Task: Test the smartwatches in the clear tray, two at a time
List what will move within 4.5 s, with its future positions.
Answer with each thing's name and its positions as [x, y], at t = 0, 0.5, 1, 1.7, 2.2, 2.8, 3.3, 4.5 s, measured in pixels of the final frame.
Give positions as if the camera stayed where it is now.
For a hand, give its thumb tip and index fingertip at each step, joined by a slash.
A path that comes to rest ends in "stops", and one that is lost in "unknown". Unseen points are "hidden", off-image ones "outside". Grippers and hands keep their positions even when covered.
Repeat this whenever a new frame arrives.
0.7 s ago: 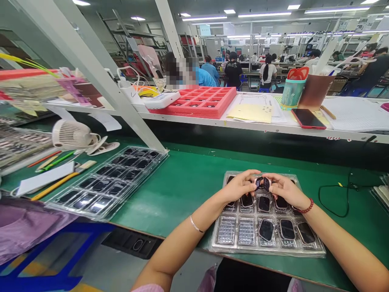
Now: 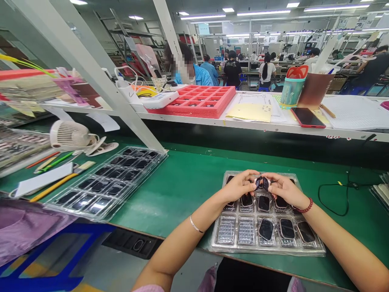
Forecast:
smartwatch with black screen: [258, 182] [252, 181] [237, 202] [231, 216] [227, 227] stops
smartwatch with black screen: [266, 182] [269, 184] [262, 200] [253, 217] [246, 231] stops
smartwatch with black screen: [266, 229] [266, 229] [266, 229] [267, 232] [264, 196] [252, 180] [255, 177] [255, 183]
smartwatch with black screen: [287, 229] [287, 229] [287, 229] [288, 229] [286, 233] [271, 181] [269, 178] [271, 184]
left hand: [260, 186]/[260, 176] [257, 187]/[259, 176] [244, 203]/[247, 204] [268, 240]/[272, 231] [267, 201]/[271, 193] [256, 176]/[258, 176] [257, 181]/[260, 170] [257, 177]/[260, 178]
right hand: [267, 188]/[261, 177] [268, 187]/[261, 175] [258, 198]/[257, 199] [289, 236]/[291, 224] [285, 244]/[289, 230] [267, 174]/[265, 177] [270, 181]/[266, 171] [272, 179]/[265, 179]

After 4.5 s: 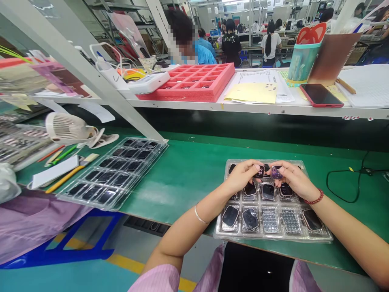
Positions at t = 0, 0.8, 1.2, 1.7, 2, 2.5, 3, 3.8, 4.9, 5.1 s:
left hand: [261, 166]/[264, 166] [262, 172]/[264, 165] [259, 179]/[265, 163] [260, 179]/[266, 162] [260, 166]/[264, 164] [262, 174]/[264, 163] [262, 171]/[264, 168] [262, 173]/[265, 169] [261, 175]/[263, 163] [261, 176]/[263, 163]
right hand: [277, 168]/[269, 167] [273, 178]/[269, 170] [274, 179]/[271, 170] [275, 180]/[269, 168] [276, 170]/[269, 169] [274, 175]/[269, 164] [275, 173]/[268, 168] [274, 173]/[268, 169] [274, 177]/[267, 167] [274, 177]/[268, 166]

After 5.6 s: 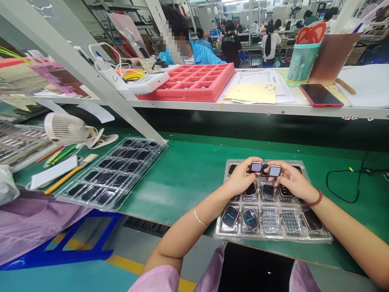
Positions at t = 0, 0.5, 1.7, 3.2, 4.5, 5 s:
smartwatch with black screen: [230, 216] [230, 216] [230, 216] [230, 216] [234, 215] [172, 200]
smartwatch with black screen: [250, 219] [250, 219] [250, 219] [250, 219] [259, 217] [188, 184]
smartwatch with black screen: [256, 167] [258, 165] [264, 169] [258, 171] [284, 207] [201, 170]
smartwatch with black screen: [275, 170] [274, 168] [272, 171] [279, 173] hidden [212, 161]
clear plastic tray of smartwatches: [269, 201] [269, 201] [269, 201] [269, 201] [274, 190] [189, 169]
left hand: [255, 177]/[263, 162] [259, 172]/[263, 157] [267, 178]/[267, 162] [263, 177]/[266, 171] [226, 207]/[235, 191] [159, 200]/[155, 192]
right hand: [276, 180]/[267, 164] [275, 173]/[269, 158] [275, 173]/[266, 162] [279, 175]/[273, 172] unknown

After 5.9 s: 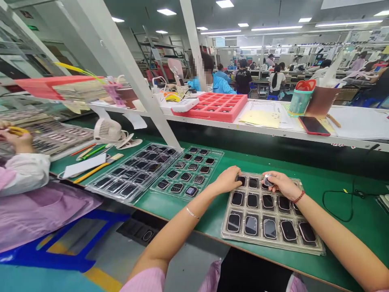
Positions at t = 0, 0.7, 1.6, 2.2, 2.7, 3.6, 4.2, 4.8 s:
smartwatch with black screen: [241, 180] [257, 173] [259, 175] [256, 179] [256, 178] [257, 180] [256, 175] [256, 179]
left hand: [240, 183]/[242, 179] [262, 172]/[261, 170] [260, 179]/[263, 170] [259, 175]/[261, 176] [261, 182]/[260, 176] [259, 176]/[262, 174] [259, 182]/[261, 171] [260, 179]/[262, 176]

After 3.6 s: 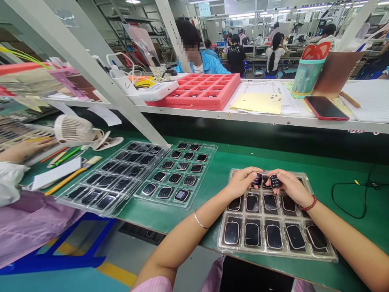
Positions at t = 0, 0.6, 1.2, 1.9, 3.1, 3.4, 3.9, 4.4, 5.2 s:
left hand: [259, 175]/[263, 171] [260, 182]/[262, 168] [261, 179]/[263, 175] [260, 179]/[263, 176] [257, 182]/[260, 170] [258, 183]/[261, 170] [256, 182]/[260, 170] [254, 183]/[262, 170] [263, 181]/[262, 165]
right hand: [273, 176]/[268, 176] [272, 181]/[267, 170] [271, 179]/[264, 175] [271, 179]/[264, 176] [271, 186]/[263, 174] [271, 185]/[263, 173] [271, 184]/[263, 173] [273, 186]/[264, 172] [272, 181]/[266, 171]

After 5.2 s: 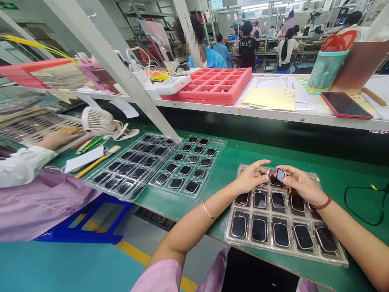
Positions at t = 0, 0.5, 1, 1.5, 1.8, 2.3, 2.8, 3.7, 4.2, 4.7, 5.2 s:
smartwatch with black screen: [280, 175] [279, 176] [277, 177] [283, 177] [283, 178] [214, 145] stops
smartwatch with black screen: [268, 173] [269, 174] [271, 175] [263, 173] [256, 167] [245, 177] hidden hidden hidden hidden hidden
smartwatch with black screen: hidden hidden hidden hidden [260, 180] [260, 180] [259, 178] [269, 172] [270, 173] [266, 172] [266, 175]
smartwatch with black screen: [274, 180] [274, 180] [274, 180] [274, 180] [274, 180] [276, 178] [275, 179] [282, 170] [279, 176] [282, 175] [284, 178]
left hand: [272, 178]/[271, 163] [272, 178]/[271, 165] [273, 180]/[272, 170] [269, 178]/[270, 167] [257, 162]/[259, 159] [217, 138]/[214, 135] [257, 171]/[258, 170] [270, 171]/[272, 160] [272, 173]/[273, 163] [267, 176]/[272, 168] [271, 172]/[272, 170]
right hand: [281, 179]/[275, 169] [280, 180]/[274, 170] [277, 182]/[273, 171] [280, 180]/[275, 171] [281, 179]/[277, 171] [274, 173]/[272, 174] [267, 172]/[268, 176] [286, 173]/[280, 162] [282, 177]/[275, 171] [282, 178]/[275, 169] [283, 174]/[276, 173]

